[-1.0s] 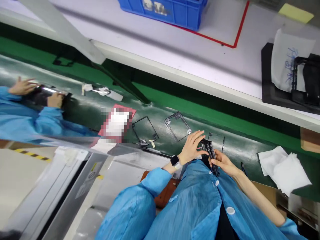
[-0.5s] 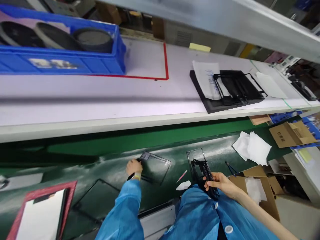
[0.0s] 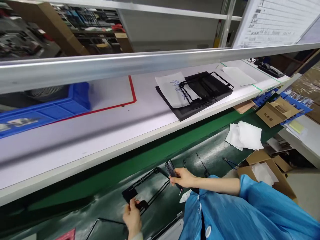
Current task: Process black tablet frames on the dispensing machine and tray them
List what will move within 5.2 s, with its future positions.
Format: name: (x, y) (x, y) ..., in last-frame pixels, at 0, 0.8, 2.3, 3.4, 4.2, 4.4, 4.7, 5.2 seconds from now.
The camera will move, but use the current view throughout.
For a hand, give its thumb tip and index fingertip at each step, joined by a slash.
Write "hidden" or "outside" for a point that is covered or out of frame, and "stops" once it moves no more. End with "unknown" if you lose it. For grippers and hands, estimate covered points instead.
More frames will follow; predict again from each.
stack of black tablet frames: (174, 176) (174, 186) (153, 200) (161, 184) (162, 182) (163, 182) (165, 182) (169, 183)
left hand: (132, 197)/(139, 201) (181, 192)/(179, 189) (141, 213)/(136, 209) (153, 189)/(152, 186) (160, 184)/(156, 184) (161, 184)/(158, 183) (168, 189)/(162, 187) (169, 194)/(168, 192)
right hand: (166, 182)/(171, 180) (174, 192)/(176, 193) (163, 196)/(165, 194) (172, 177)/(169, 166) (171, 175)/(171, 176) (174, 175)/(173, 176) (177, 175)/(176, 175) (176, 174)/(172, 169)

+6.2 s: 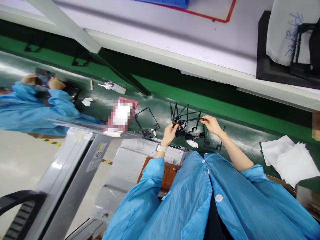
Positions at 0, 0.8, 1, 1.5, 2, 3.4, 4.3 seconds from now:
stack of black tablet frames: (184, 121) (195, 121) (195, 124) (188, 127) (190, 123) stops
black tablet frame: (147, 122) (147, 122) (147, 122) (147, 122) (147, 122) (155, 105) (308, 138)
left hand: (178, 125)/(178, 126) (196, 132)/(193, 132) (197, 136)/(193, 136) (185, 125)/(183, 123) (171, 126)/(168, 124) (178, 127)/(177, 117) (258, 171)/(261, 163)
right hand: (201, 121)/(200, 121) (203, 109)/(202, 108) (198, 117)/(196, 115) (194, 123)/(193, 120) (195, 121)/(198, 121) (210, 135)/(210, 132) (298, 168)/(270, 136)

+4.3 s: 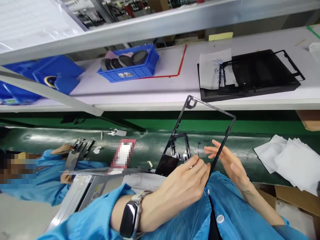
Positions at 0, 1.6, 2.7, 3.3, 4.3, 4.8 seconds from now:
black tablet frame: (196, 141) (203, 132) (205, 69) (194, 76) (215, 74) (213, 80)
black tablet frame: (238, 75) (238, 75) (238, 75) (239, 79) (270, 91) (290, 114)
black tablet frame: hidden hidden hidden hidden (272, 92) (270, 139)
left hand: (202, 176)/(210, 168) (211, 165)/(216, 155) (217, 84)/(209, 78) (204, 90)/(204, 81) (224, 95)/(218, 90) (250, 104)/(247, 99)
right hand: (231, 165)/(214, 142) (236, 163)/(224, 146) (252, 135)/(249, 126) (241, 89)/(238, 92) (281, 110)/(274, 110) outside/(316, 176)

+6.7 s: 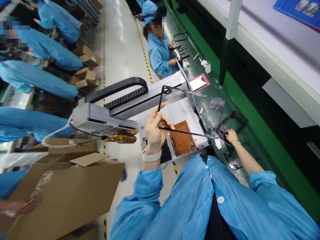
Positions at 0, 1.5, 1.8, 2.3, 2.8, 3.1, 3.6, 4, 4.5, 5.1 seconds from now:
black tablet frame: (190, 112) (159, 153) (146, 149) (127, 146) (228, 136) outside outside outside outside hidden
left hand: (161, 111)/(165, 104) (155, 122)/(160, 117) (143, 120)/(149, 115) (122, 118)/(132, 113) (206, 134)/(202, 134) (241, 151)/(226, 150) (258, 162)/(242, 160) (264, 166)/(245, 163) (286, 181)/(267, 175) (302, 179)/(295, 172)

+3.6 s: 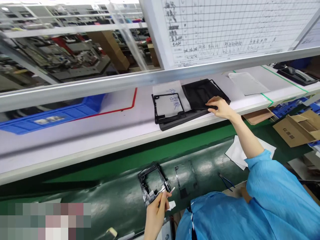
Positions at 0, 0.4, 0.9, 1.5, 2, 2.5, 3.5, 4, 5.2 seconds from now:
black tablet frame: (215, 92) (218, 91) (221, 89) (147, 161) (150, 164) (156, 170) (201, 98) (201, 94) (108, 153)
left hand: (166, 192)/(171, 198) (171, 187)/(175, 194) (177, 182)/(180, 184) (148, 208)/(153, 197) (156, 213)/(155, 201) (159, 213)/(157, 204) (173, 199)/(177, 187) (175, 199)/(178, 189) outside/(165, 227)
right hand: (210, 107)/(206, 105) (228, 91)/(229, 93) (240, 93)/(239, 101) (183, 162)/(189, 159) (188, 166)/(192, 164) (187, 176)/(182, 165) (201, 111)/(201, 110) (208, 101)/(206, 99) (153, 189)/(139, 197)

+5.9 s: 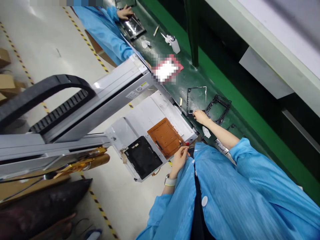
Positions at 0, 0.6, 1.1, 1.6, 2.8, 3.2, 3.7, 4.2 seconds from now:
small pale yellow strip: (181, 102) (181, 102) (180, 102) (181, 140) (192, 148) (192, 148) (185, 152) (190, 154)
left hand: (188, 148)/(189, 148) (172, 160)/(175, 161) (170, 164)/(172, 166) (179, 148)/(174, 145) (197, 156)/(197, 155) (194, 159)/(195, 159) (183, 151)/(183, 149) (179, 146)/(181, 149)

